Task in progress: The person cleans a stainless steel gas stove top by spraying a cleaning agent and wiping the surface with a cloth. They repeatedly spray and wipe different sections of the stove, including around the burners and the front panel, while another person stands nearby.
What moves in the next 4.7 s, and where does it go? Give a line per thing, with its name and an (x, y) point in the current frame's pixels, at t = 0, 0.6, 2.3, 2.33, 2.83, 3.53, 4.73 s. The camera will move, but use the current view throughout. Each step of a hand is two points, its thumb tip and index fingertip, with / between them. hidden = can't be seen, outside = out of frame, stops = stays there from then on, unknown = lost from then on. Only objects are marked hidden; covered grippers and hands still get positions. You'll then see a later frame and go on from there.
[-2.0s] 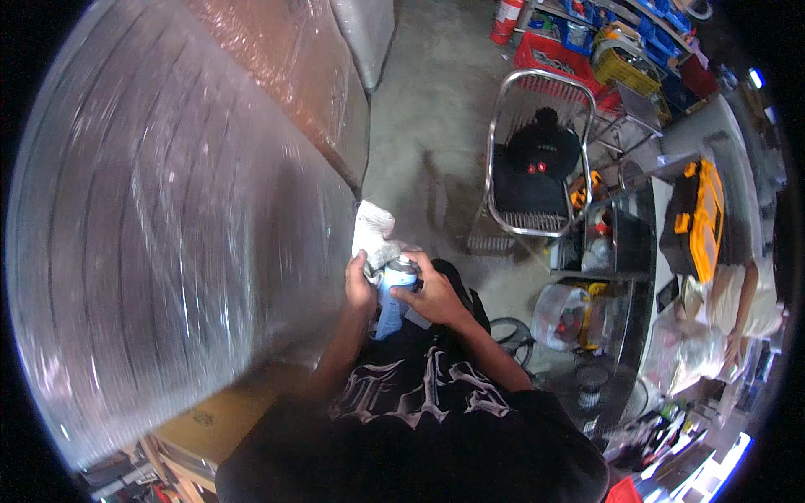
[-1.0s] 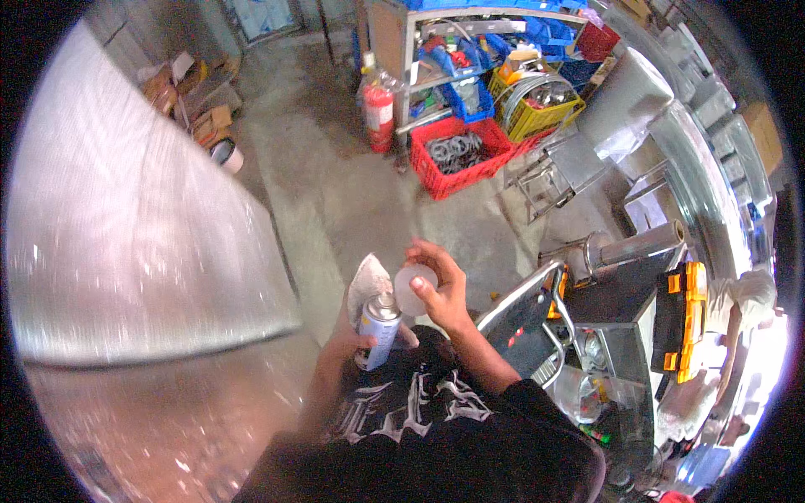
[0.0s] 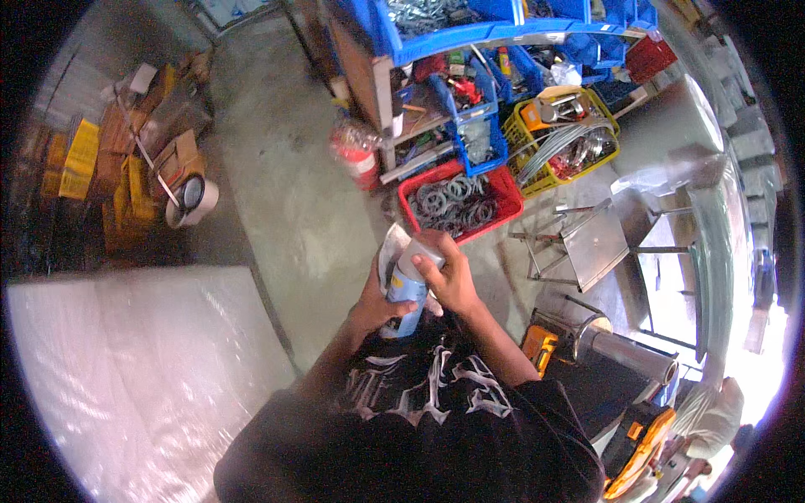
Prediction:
light blue spray can: (402, 299) (432, 223) hidden hidden hidden hidden hidden
translucent plastic cap: (420, 258) (440, 179) hidden hidden hidden hidden hidden
white cleaning cloth: (391, 250) (418, 190) (332, 187) (334, 187) (336, 220) (336, 209) (629, 277)
left hand: (415, 305)/(393, 242) (447, 234)/(426, 199) (333, 181)/(331, 189) (336, 182)/(333, 187) (334, 212)/(324, 211) (339, 198)/(334, 195) (633, 266)/(633, 266)
right hand: (416, 258)/(419, 239) (426, 185)/(433, 158) (420, 104)/(417, 102) (419, 105)/(417, 103) (425, 108)/(420, 97) (421, 100)/(431, 74) (563, 384)/(557, 381)

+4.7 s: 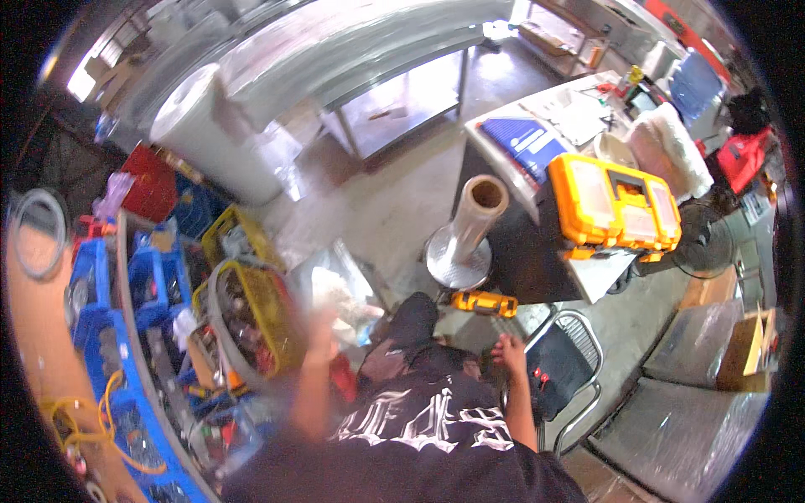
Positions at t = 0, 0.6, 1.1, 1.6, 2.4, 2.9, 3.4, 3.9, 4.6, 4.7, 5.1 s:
white cleaning cloth: (346, 308) (340, 147) (417, 71) (495, 27) (571, 21) (613, 20) outside (591, 3) outside outside (600, 5)
left hand: (330, 313)/(333, 303) (339, 151)/(345, 144) (405, 71)/(414, 74) (486, 22)/(498, 30) (565, 10)/(572, 18) (535, 5)/(534, 10) outside/(522, 1) outside/(527, 3) stops
right hand: (502, 335)/(499, 337) (467, 282)/(468, 297) (477, 197)/(478, 210) (520, 133)/(522, 144) (570, 24)/(572, 27) (614, 17)/(615, 19) outside (590, 1)/(596, 3) outside outside (598, 2)/(604, 5)

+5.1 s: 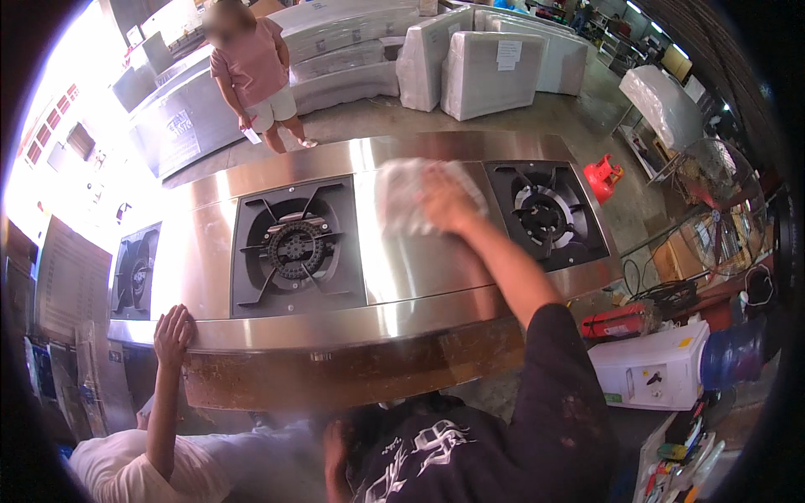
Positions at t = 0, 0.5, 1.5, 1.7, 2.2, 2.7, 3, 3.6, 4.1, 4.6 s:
white cleaning cloth: (424, 196) (499, 273) (571, 214) (539, 147) (588, 263) (551, 194) (553, 219) (549, 187) (564, 254) (552, 245)
left hand: (324, 412)/(326, 409) (184, 323)/(183, 307) (418, 377)/(412, 374) (447, 400)/(443, 400) (445, 408)/(444, 410) (505, 403)/(499, 408) (536, 388)/(529, 396) (534, 402)/(527, 407) (549, 392)/(539, 395) (547, 386)/(536, 394)
right hand: (416, 195)/(425, 172) (500, 275)/(520, 256) (578, 204)/(578, 208) (546, 143)/(547, 150) (598, 257)/(589, 244) (544, 186)/(539, 176) (554, 218)/(550, 204) (548, 191)/(545, 180) (558, 248)/(546, 241) (546, 239)/(537, 230)

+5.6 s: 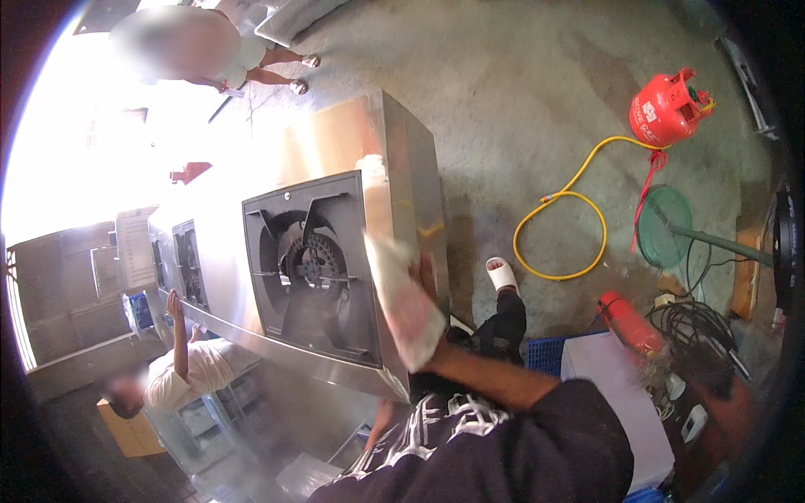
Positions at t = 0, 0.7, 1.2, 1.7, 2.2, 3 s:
white cleaning cloth: (405, 302) (420, 302) (434, 257) (410, 152) (416, 121) (444, 347)
left hand: (392, 394)/(398, 395) (395, 383)/(405, 385) (397, 384)/(404, 383) (400, 381)/(402, 374) (410, 378)/(419, 375) (374, 405)/(383, 401)
right hand: (381, 279)/(376, 249) (389, 275)/(386, 246) (390, 253)/(390, 220) (379, 147)/(382, 116) (368, 136)/(370, 106) (419, 335)/(423, 325)

